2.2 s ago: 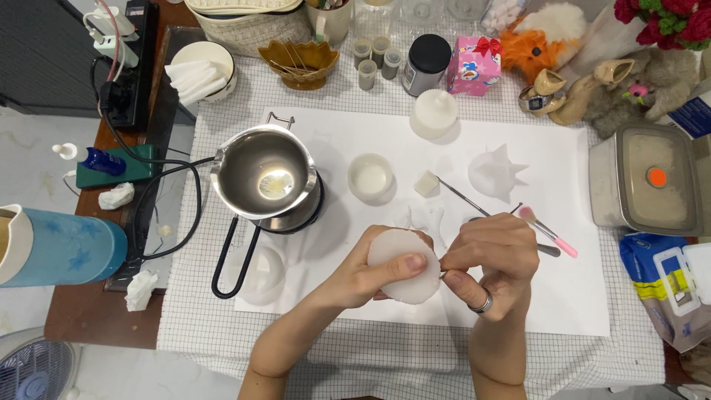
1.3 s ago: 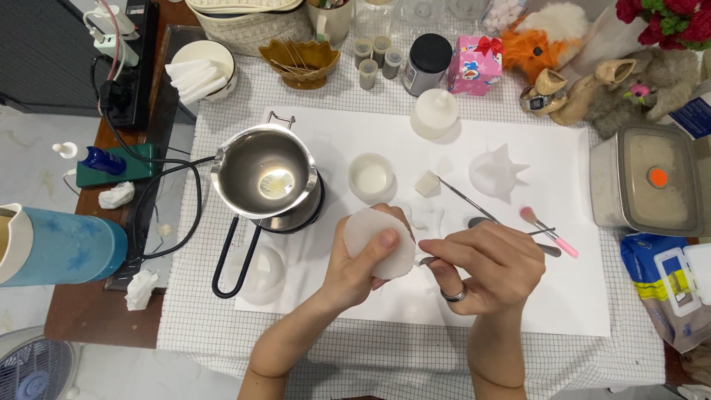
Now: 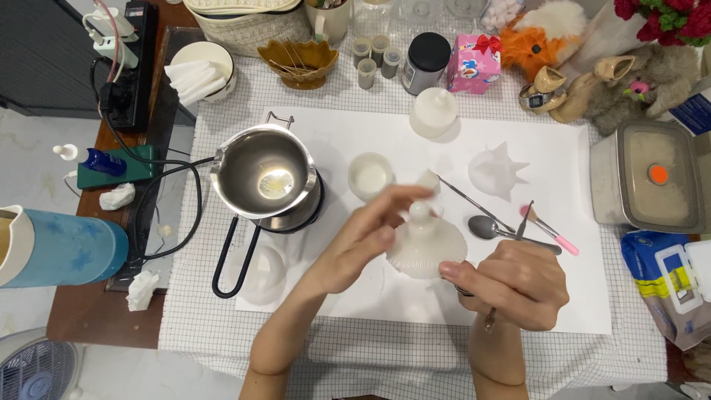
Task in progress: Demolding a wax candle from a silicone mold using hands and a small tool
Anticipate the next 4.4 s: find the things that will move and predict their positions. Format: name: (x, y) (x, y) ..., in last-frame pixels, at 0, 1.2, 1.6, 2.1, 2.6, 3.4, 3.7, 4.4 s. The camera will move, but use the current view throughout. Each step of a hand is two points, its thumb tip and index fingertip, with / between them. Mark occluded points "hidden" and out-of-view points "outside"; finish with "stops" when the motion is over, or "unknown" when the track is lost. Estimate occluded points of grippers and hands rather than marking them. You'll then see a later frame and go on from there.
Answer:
white wax candle lid with knob: (425, 243) (379, 241) (381, 256) (382, 265) (382, 259) (381, 260) (381, 262) (378, 254)
thin metal carving tool: (509, 267) (423, 244) (424, 246) (428, 254) (423, 252) stops
left hand: (389, 237)/(423, 193) (405, 243)/(376, 213) (411, 247)/(390, 228) (407, 250)/(397, 243) (408, 247)/(394, 237) (408, 248)/(393, 239) (407, 247)/(396, 241) (404, 251)/(380, 223)
right hand: (462, 274)/(451, 267) (434, 250)/(410, 227) (431, 255)/(411, 238) (434, 260)/(412, 249) (432, 259)/(411, 239) stops

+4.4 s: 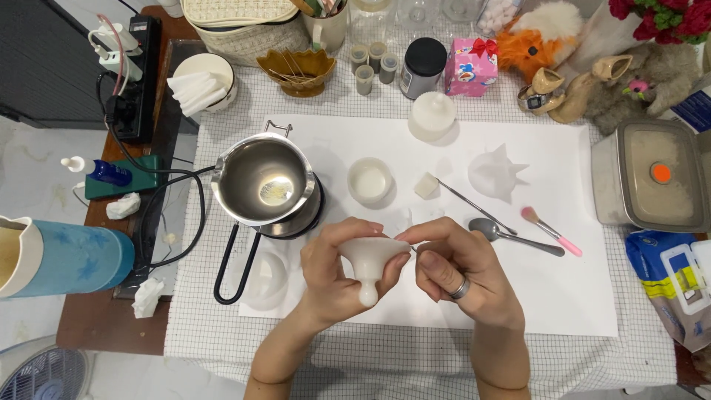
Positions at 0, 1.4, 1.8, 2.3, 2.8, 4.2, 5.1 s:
white wax candle lid with knob: (371, 258) (366, 242) (378, 249) (376, 251) (371, 258) stops
thin metal carving tool: (414, 250) (425, 233) (424, 242) (423, 249) stops
left hand: (397, 254)/(372, 227) (400, 253)/(350, 208) (403, 255)/(368, 217) (404, 262)/(367, 222) (403, 264)/(374, 223) (401, 257)/(381, 226) (403, 262)/(379, 230)
right hand: (426, 258)/(399, 242) (434, 243)/(407, 226) (432, 250)/(407, 235) (434, 256)/(408, 241) (426, 259)/(401, 243) stops

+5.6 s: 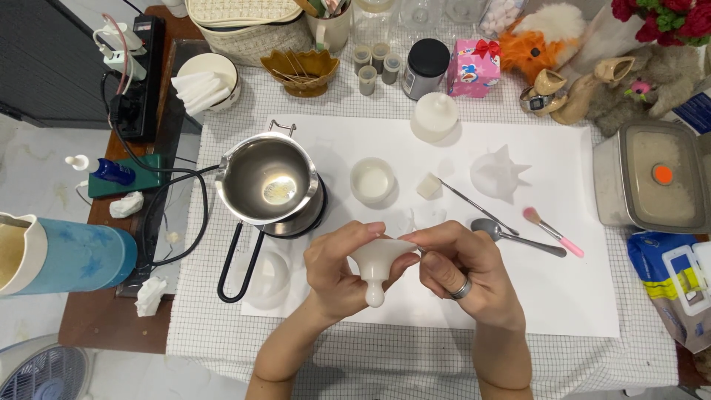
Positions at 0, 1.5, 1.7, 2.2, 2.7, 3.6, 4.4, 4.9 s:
white wax candle lid with knob: (378, 259) (372, 263) (372, 265) (367, 261) (372, 269) stops
left hand: (407, 260)/(381, 228) (402, 257)/(383, 230) (404, 260)/(385, 233) (399, 260)/(365, 220) (410, 269)/(372, 238) (409, 266)/(374, 236) (407, 268)/(371, 241) (409, 266)/(378, 238)

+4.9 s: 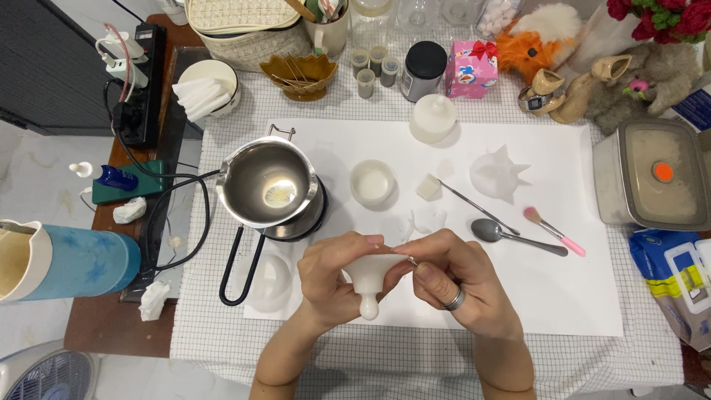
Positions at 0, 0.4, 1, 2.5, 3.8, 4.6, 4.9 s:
white wax candle lid with knob: (370, 272) (368, 278) (367, 273) (372, 274) (380, 240) (385, 244) (390, 246)
thin metal carving tool: (413, 261) (413, 267) (419, 267) (414, 266) (426, 236) (430, 239) (435, 238)
left hand: (406, 268)/(374, 241) (406, 271)/(373, 248) (406, 271)/(374, 243) (407, 273)/(375, 245) (389, 258)/(363, 205) (393, 257)/(373, 208) (392, 257)/(387, 212)
right hand: (422, 268)/(399, 256) (421, 272)/(399, 259) (427, 269)/(407, 257) (424, 268)/(406, 260) (433, 244)/(416, 228) (437, 246)/(417, 231) (444, 247)/(422, 231)

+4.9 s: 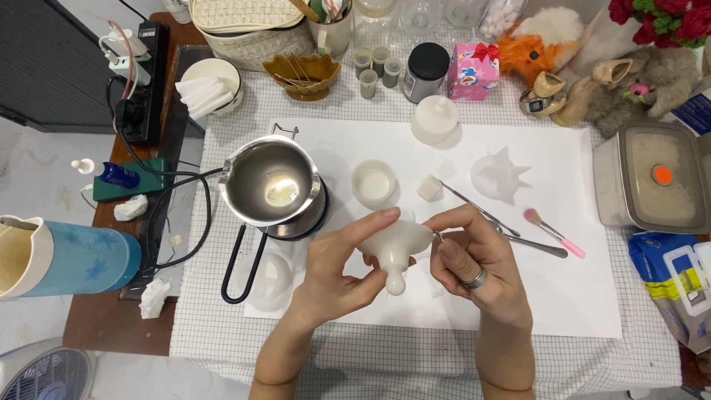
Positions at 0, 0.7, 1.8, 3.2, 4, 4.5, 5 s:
thin metal carving tool: (439, 237) (438, 238) (438, 241) (435, 250) (433, 236) stops
left hand: (395, 256)/(392, 210) (390, 256)/(399, 214) (396, 264)/(405, 219) (391, 275)/(380, 226) (399, 255)/(409, 234) (393, 259)/(406, 242) (398, 262)/(412, 247)
right hand: (448, 246)/(426, 230) (445, 248)/(422, 234) (445, 248)/(419, 239) (446, 256)/(425, 248) (442, 247)/(416, 232) stops

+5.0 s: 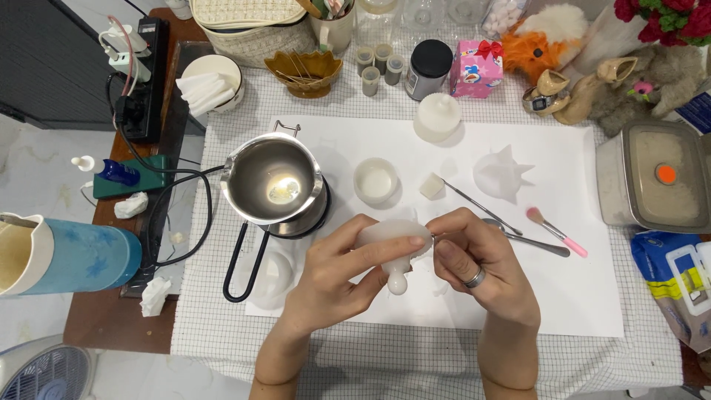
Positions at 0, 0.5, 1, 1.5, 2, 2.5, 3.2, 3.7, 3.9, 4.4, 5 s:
white wax candle lid with knob: (394, 242) (395, 244) (394, 244) (392, 240) (396, 241) (397, 243) (397, 246) (398, 250) (400, 253) (395, 248) (396, 257)
left hand: (401, 260)/(415, 246) (399, 265)/(413, 251) (393, 261)/(414, 249) (395, 261)/(385, 208) (401, 256)/(371, 205) (405, 259)/(368, 209) (402, 257)/(371, 215) (394, 253)/(375, 221) (398, 254)/(379, 224) (417, 260)/(369, 219) (420, 264)/(367, 226)

